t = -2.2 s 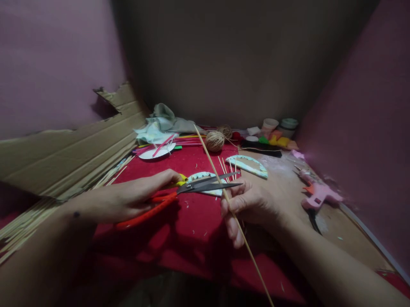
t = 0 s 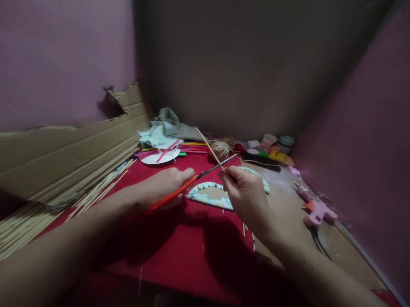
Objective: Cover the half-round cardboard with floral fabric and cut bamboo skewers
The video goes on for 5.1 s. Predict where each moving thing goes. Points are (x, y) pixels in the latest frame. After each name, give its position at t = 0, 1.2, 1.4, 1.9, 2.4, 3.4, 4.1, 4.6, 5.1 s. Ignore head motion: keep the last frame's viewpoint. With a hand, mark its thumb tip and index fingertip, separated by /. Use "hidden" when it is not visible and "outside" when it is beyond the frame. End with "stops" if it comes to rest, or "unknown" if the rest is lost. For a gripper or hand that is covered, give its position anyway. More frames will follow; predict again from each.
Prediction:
scissors with red and yellow handles: (193, 179) (193, 182) (194, 182) (194, 184) (178, 169) (173, 179) stops
long bamboo skewer: (224, 171) (220, 172) (220, 172) (222, 174) (244, 177) (220, 194) (251, 202) (248, 210) hidden
left hand: (184, 190)/(184, 190) (187, 190)/(184, 191) (190, 191)/(188, 189) (181, 194)/(184, 195) (182, 176)/(170, 177) (204, 180)/(199, 178) (197, 178)/(199, 174) (196, 181)/(200, 174) (139, 184)/(141, 184)
right hand: (221, 176)/(224, 188) (215, 174)/(220, 191) (218, 174)/(220, 187) (218, 178)/(223, 188) (236, 168)/(231, 169) (214, 193)/(207, 196) (248, 165)/(247, 167) (236, 173)/(238, 170) (236, 180)/(235, 173)

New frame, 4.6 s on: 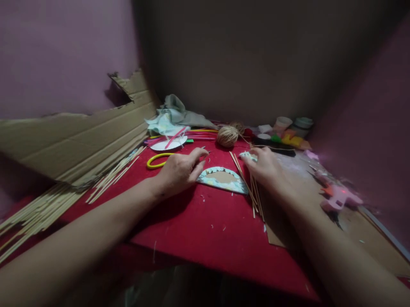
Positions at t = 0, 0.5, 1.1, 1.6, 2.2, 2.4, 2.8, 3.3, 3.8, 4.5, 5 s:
long bamboo skewer: hidden hidden hidden hidden hidden hidden hidden hidden (35, 227) (191, 156) (237, 149)
bunch of bamboo offcuts: hidden hidden hidden hidden (123, 170) (128, 174) (125, 170) (104, 180) (75, 194) (137, 223) (79, 233)
left hand: (202, 163)/(206, 156) (147, 166)/(149, 166) (123, 177)/(108, 180) (112, 181)/(113, 181) (112, 174)/(108, 176) (118, 183)/(113, 187) (122, 179)/(118, 180) unknown
right hand: (245, 156)/(247, 154) (244, 163)/(244, 157) (249, 161)/(245, 159) (249, 162)/(244, 160) (249, 161)/(245, 161) (249, 162)/(245, 161) (250, 161)/(244, 161) (250, 161)/(245, 161) (249, 162)/(245, 160) (188, 142)/(187, 157) (211, 161)/(210, 178)

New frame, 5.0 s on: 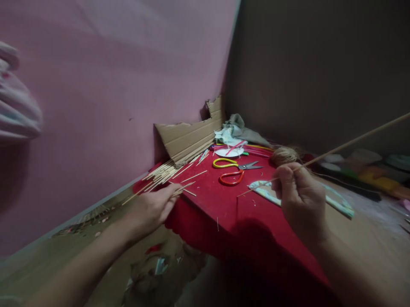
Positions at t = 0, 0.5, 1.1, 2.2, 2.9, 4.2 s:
long bamboo skewer: (307, 164) (322, 165) (322, 165) (315, 166) stops
bunch of bamboo offcuts: (179, 189) (189, 172) (189, 165) (194, 156) (192, 164) hidden
left hand: (174, 200)/(179, 193) (193, 175)/(185, 171) (188, 170)/(184, 166) (198, 160)/(195, 166) (205, 169)/(197, 182) unknown
right hand: (282, 168)/(276, 180) (294, 166)/(286, 181) (295, 167)/(287, 182) stops

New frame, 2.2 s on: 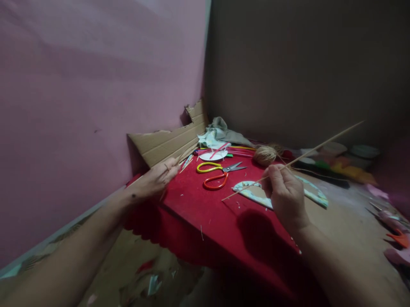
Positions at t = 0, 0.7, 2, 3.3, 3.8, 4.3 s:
bunch of bamboo offcuts: (174, 165) (170, 174) hidden hidden hidden hidden
left hand: (178, 168)/(177, 175) (185, 179)/(178, 193) unknown

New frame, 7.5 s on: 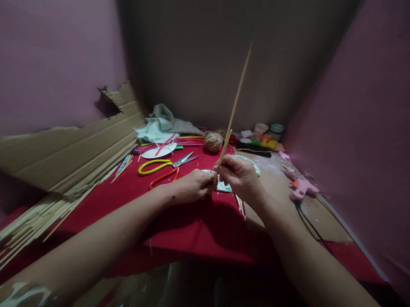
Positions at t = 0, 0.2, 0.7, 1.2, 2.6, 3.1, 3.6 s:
scissors with red and yellow handles: (170, 166) (170, 166) (170, 166) (170, 166) (171, 170) (165, 158) (184, 175)
long bamboo skewer: (233, 115) (230, 125) (230, 130) (230, 131) (232, 191) (236, 188) (230, 185)
short bamboo stick: (223, 156) (222, 157) (221, 161) (221, 161) (231, 186) (235, 188) (231, 188)
left hand: (215, 189)/(212, 193) (214, 189)/(211, 193) (213, 190)/(211, 193) (214, 189)/(211, 192) (166, 178)/(168, 171) (166, 171)/(164, 169) (184, 182)/(197, 169)
right hand: (216, 168)/(221, 176) (218, 161)/(215, 163) (222, 148)/(217, 144) (223, 145)/(217, 144) (220, 170)/(222, 175) (225, 168)/(225, 173) (224, 173)/(219, 180)

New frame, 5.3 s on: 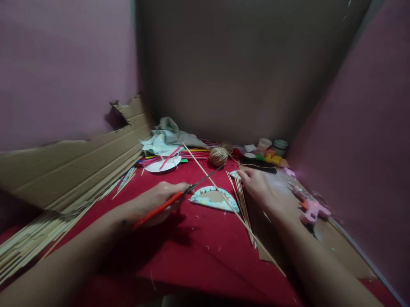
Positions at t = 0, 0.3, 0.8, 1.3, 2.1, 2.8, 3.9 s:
scissors with red and yellow handles: hidden (189, 192) (189, 193) (189, 193) (189, 194) (176, 180) (160, 185)
long bamboo skewer: hidden (221, 187) (215, 183) (215, 185) (215, 189) (232, 179) (217, 193)
right hand: (237, 171)/(241, 179) (215, 189)/(216, 191) (213, 182)/(217, 198) (209, 185)/(210, 193) (213, 191)/(208, 196) (220, 171)/(216, 172) (213, 187)/(206, 189)

